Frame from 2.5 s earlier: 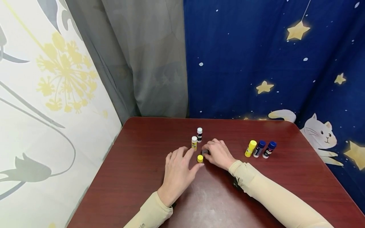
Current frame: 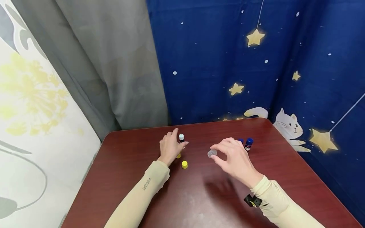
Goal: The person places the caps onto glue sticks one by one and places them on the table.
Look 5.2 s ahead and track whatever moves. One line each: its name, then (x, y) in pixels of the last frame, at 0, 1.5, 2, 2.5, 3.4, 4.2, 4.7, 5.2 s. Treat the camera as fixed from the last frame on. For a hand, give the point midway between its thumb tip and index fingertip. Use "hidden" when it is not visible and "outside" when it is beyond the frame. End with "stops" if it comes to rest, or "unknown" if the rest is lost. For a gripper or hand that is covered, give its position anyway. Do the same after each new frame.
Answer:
clear plastic cap: (212, 153) (213, 158) (212, 158) (212, 155) (209, 155) (207, 152) (209, 150) (213, 146)
dark-labelled glue stick with white tip: (181, 139) (182, 140) (181, 134) (182, 129) (176, 147) (180, 151) (184, 152) (186, 153)
left hand: (180, 136) (178, 140) (178, 135) (179, 129) (174, 147) (178, 151) (181, 151) (184, 152)
right hand: (209, 153) (209, 158) (208, 157) (208, 156) (205, 155) (203, 152) (206, 150) (209, 146)

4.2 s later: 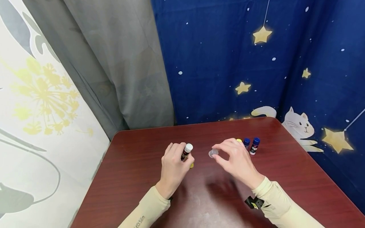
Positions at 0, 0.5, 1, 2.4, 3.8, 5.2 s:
clear plastic cap: (213, 153) (215, 150) (219, 147) (207, 154) (204, 155) (203, 155)
dark-labelled glue stick with white tip: (186, 152) (190, 152) (192, 154) (198, 158) stops
left hand: (184, 152) (187, 152) (190, 153) (194, 158) stops
right hand: (209, 153) (212, 150) (215, 147) (203, 154) stops

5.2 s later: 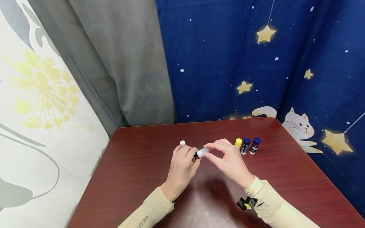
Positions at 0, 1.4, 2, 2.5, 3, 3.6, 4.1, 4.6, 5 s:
clear plastic cap: (204, 152) (204, 155) (204, 155) (204, 156) (203, 157) (203, 156) (210, 149) (223, 140) (230, 139)
dark-labelled glue stick with white tip: (197, 155) (199, 158) (199, 157) (199, 159) (199, 160) (198, 159) (203, 154) (217, 145) (225, 144)
right hand: (201, 152) (201, 154) (202, 155) (201, 156) (200, 157) (199, 156) (206, 148) (219, 139) (226, 139)

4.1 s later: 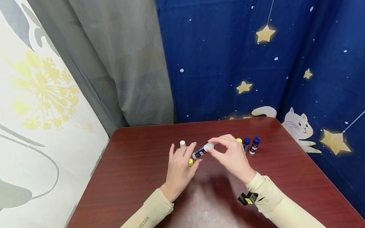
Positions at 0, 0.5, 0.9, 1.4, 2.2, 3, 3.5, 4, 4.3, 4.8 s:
clear plastic cap: (209, 147) (222, 139) (228, 138) (230, 139) (231, 141) stops
dark-labelled glue stick with white tip: (201, 152) (216, 144) (224, 143) (227, 145) stops
right hand: (205, 146) (218, 138) (224, 138) (226, 139) (227, 141) (227, 142) (226, 142) (226, 141) (226, 139) (224, 137)

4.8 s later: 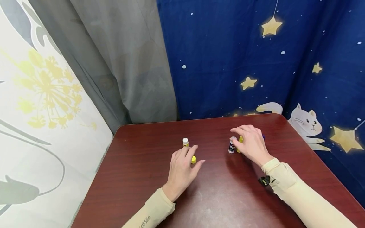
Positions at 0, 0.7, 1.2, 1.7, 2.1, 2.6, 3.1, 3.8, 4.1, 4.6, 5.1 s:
yellow cap: (193, 160) (193, 160) (193, 160) (193, 160) (193, 160) (193, 160) (193, 160) (191, 158) (191, 157) (192, 156) (196, 148)
left hand: (198, 155) (197, 152) (196, 152) (195, 151) (191, 152) (189, 151) (186, 151) (183, 152) stops
right hand: (228, 136) (222, 136) (219, 141) (217, 141) (207, 138) (194, 145) (188, 153) (187, 159) (187, 160) (188, 158) (191, 150)

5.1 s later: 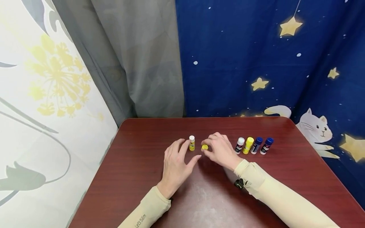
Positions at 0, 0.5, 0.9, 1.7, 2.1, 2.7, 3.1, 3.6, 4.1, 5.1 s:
yellow cap: (205, 148) (215, 144) (230, 144) (244, 149) (245, 151) (247, 152) (246, 150) (244, 150) (245, 144) (230, 139)
yellow glue stick with white tip: (192, 143) (192, 143) (192, 143) (192, 143) (193, 142) (194, 143) (191, 140) (191, 143) (197, 148) (202, 148)
left hand: (192, 149) (194, 150) (192, 147) (190, 139) (192, 142) (192, 144) (190, 140) (189, 142) (193, 148) (195, 149)
right hand: (199, 148) (209, 144) (222, 144) (234, 148) (236, 150) (237, 151) (236, 150) (234, 149) (235, 143) (222, 139)

